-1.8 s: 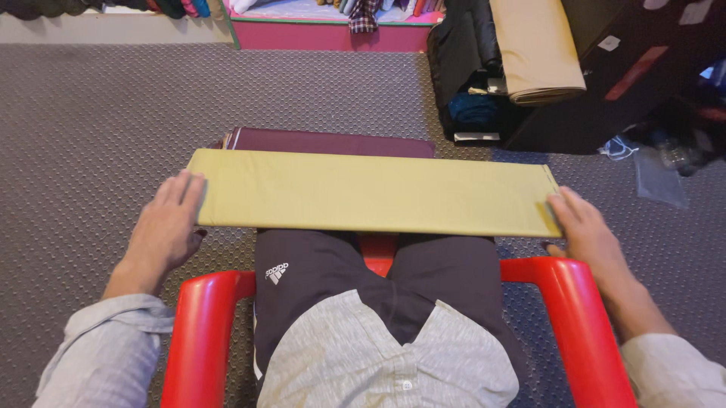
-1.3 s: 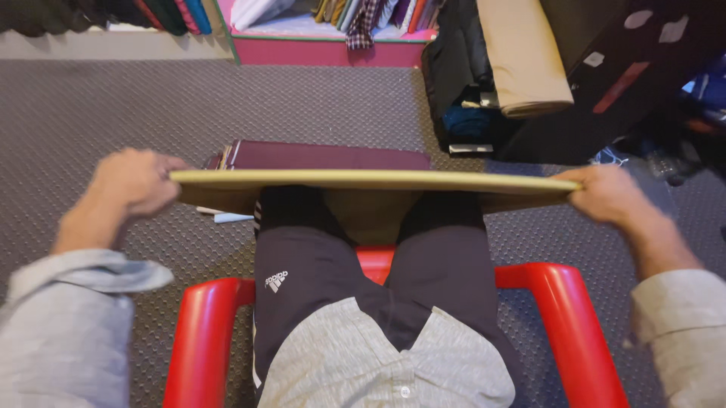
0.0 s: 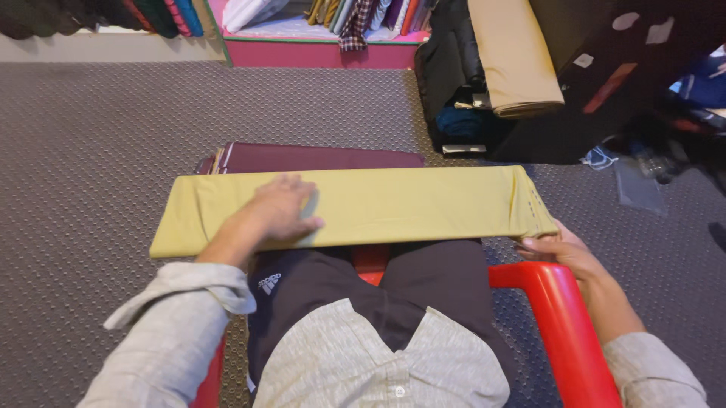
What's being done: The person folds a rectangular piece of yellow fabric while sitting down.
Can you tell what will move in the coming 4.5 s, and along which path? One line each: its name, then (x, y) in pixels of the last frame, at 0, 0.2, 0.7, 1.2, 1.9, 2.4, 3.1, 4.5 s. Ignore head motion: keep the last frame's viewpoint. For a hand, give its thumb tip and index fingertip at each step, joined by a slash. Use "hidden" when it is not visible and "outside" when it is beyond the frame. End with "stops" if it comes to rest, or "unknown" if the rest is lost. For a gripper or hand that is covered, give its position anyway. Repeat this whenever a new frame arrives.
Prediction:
yellow fabric bolt: (354, 209) (355, 209) (361, 213) (362, 210) (357, 213) (355, 212) (357, 210) (357, 180)
left hand: (322, 223)/(313, 188) (356, 247)/(343, 195) (326, 248)/(348, 201) (377, 228)/(363, 198) (189, 261)/(180, 229) (173, 275)/(168, 232) (164, 270)/(169, 208) (124, 157)/(150, 168)
right hand: (525, 248)/(528, 216) (536, 252)/(550, 214) (557, 261)/(552, 236) (420, 237)/(415, 209) (491, 195)/(516, 178) (497, 201)/(515, 184) (503, 238)/(514, 204) (562, 159)/(555, 160)

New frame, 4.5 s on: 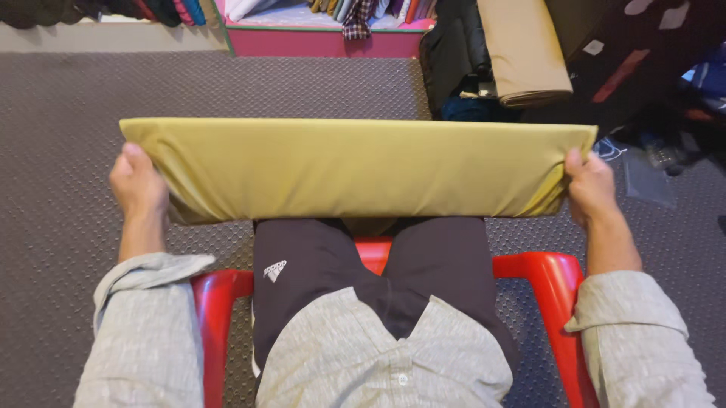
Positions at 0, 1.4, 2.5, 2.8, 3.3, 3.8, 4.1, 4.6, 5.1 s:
yellow fabric bolt: (361, 169) (357, 188) (366, 187) (361, 186) (360, 185) (361, 186) (360, 184) (364, 177) (361, 168)
left hand: (127, 146)/(153, 156) (185, 236)/(174, 207) (189, 239)/(202, 186) (171, 229)/(172, 209) (187, 229)/(170, 185) (167, 231)/(172, 200) (189, 236)/(192, 186) (127, 172)/(147, 155) (348, 141)/(325, 132)
right hand: (568, 148)/(561, 149) (547, 225)/(557, 185) (532, 230)/(532, 176) (533, 211)/(532, 190) (536, 216)/(547, 184) (557, 216)/(546, 194) (535, 226)/(534, 179) (611, 183)/(581, 174) (382, 161)/(400, 130)

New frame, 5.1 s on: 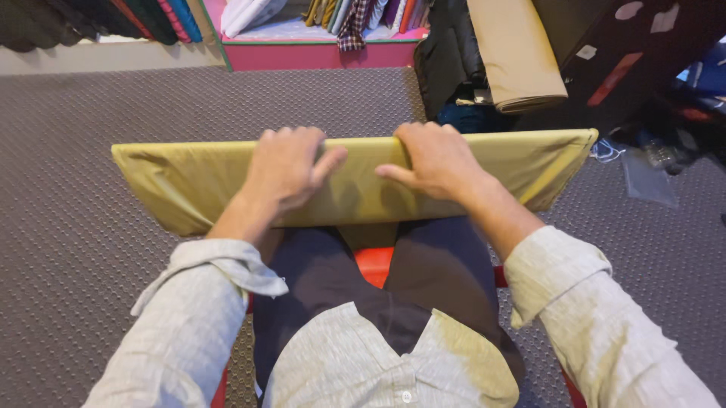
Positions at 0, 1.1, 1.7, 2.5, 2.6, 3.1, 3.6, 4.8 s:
yellow fabric bolt: (358, 179) (355, 173) (357, 211) (356, 208) (360, 208) (363, 190) (360, 189) (356, 199)
left hand: (344, 154)/(321, 145) (152, 183)/(171, 193) (179, 270)/(178, 230) (160, 266)/(162, 238) (179, 275)/(166, 207) (163, 211)/(189, 199) (286, 179)/(287, 169) (192, 228)/(191, 223)
right hand: (379, 172)/(396, 140) (551, 165)/(542, 162) (536, 244)/(529, 216) (553, 246)/(538, 211) (544, 247)/(554, 185) (571, 187)/(539, 175) (472, 174)/(459, 155) (530, 226)/(526, 211)

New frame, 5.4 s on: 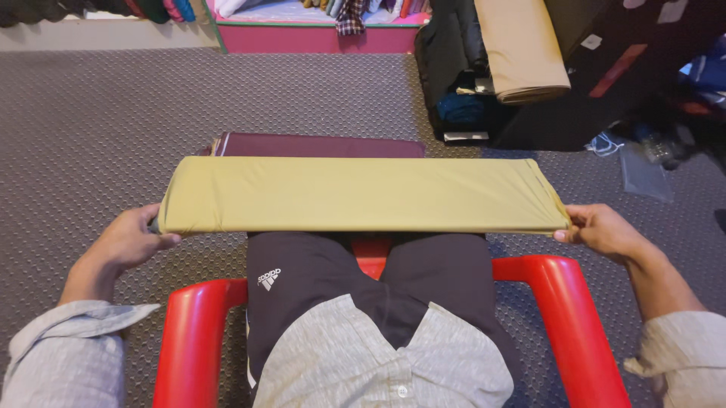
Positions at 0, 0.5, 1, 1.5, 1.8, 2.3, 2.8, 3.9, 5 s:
yellow fabric bolt: (362, 195) (359, 191) (355, 192) (354, 189) (359, 186) (362, 167) (361, 163) (356, 166) (352, 188)
left hand: (178, 241)/(182, 215) (165, 236)/(164, 201) (152, 248)/(143, 215) (171, 245)/(171, 195) (160, 212)/(175, 186) (99, 139)/(108, 125) (149, 152)/(132, 139) (100, 115)/(100, 120) (179, 199)/(176, 197)
right hand: (555, 238)/(545, 227) (552, 238)/(541, 224) (543, 238)/(542, 196) (516, 237)/(515, 184) (552, 201)/(520, 179) (506, 157)/(497, 139) (468, 153)/(478, 131) (577, 162)/(585, 146) (531, 220)/(527, 202)

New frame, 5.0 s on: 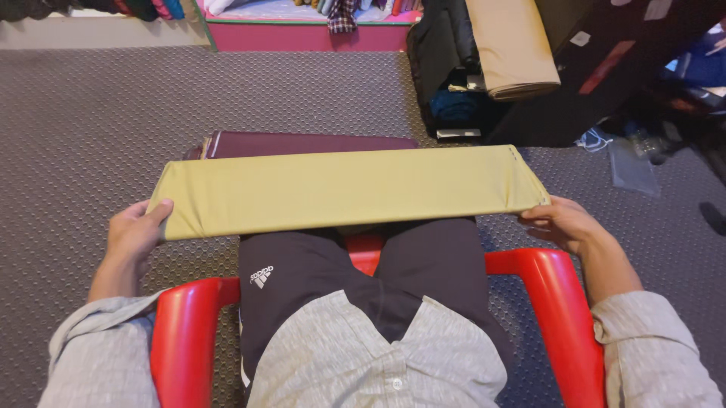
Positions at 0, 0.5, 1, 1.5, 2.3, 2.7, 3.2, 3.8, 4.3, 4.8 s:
yellow fabric bolt: (346, 189) (344, 189) (344, 196) (348, 197) (353, 194) (359, 195) (356, 178) (350, 168) (349, 170) (349, 184)
left hand: (170, 203)/(167, 200) (176, 249)/(168, 201) (161, 247)/(156, 203) (166, 250)/(162, 205) (161, 252)/(146, 208) (176, 251)/(165, 192) (111, 186)/(146, 174) (354, 139)/(332, 134) (92, 133)/(107, 127) (151, 194)/(159, 194)
right hand: (524, 219)/(520, 201) (530, 218)/(530, 204) (550, 232)/(537, 223) (555, 234)/(551, 214) (550, 229)/(552, 212) (549, 234)/(556, 184) (587, 172)/(560, 179) (382, 153)/(401, 133) (569, 138)/(570, 136) (523, 196)/(522, 195)

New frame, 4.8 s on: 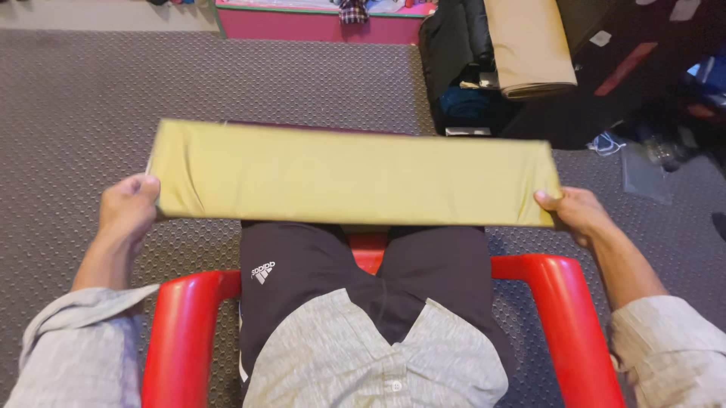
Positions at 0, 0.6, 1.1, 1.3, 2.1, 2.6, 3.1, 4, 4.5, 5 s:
yellow fabric bolt: (356, 178) (359, 187) (360, 187) (362, 184) (363, 157) (358, 163) (360, 189) (364, 193) (364, 195) (355, 194)
left hand: (155, 180)/(163, 180) (160, 229)/(160, 193) (185, 222)/(189, 176) (182, 209)/(200, 178) (314, 130)/(305, 122) (130, 141)/(124, 133) (173, 179)/(171, 179) (183, 246)/(174, 186) (157, 248)/(173, 191) (164, 247)/(168, 197)
right hand: (534, 197)/(534, 196) (559, 241)/(549, 228) (521, 244)/(513, 188) (542, 222)/(522, 184) (462, 140)/(456, 129) (568, 176)/(568, 167) (555, 206)/(543, 198) (559, 236)/(562, 208) (566, 247)/(562, 220) (565, 241)/(568, 218)

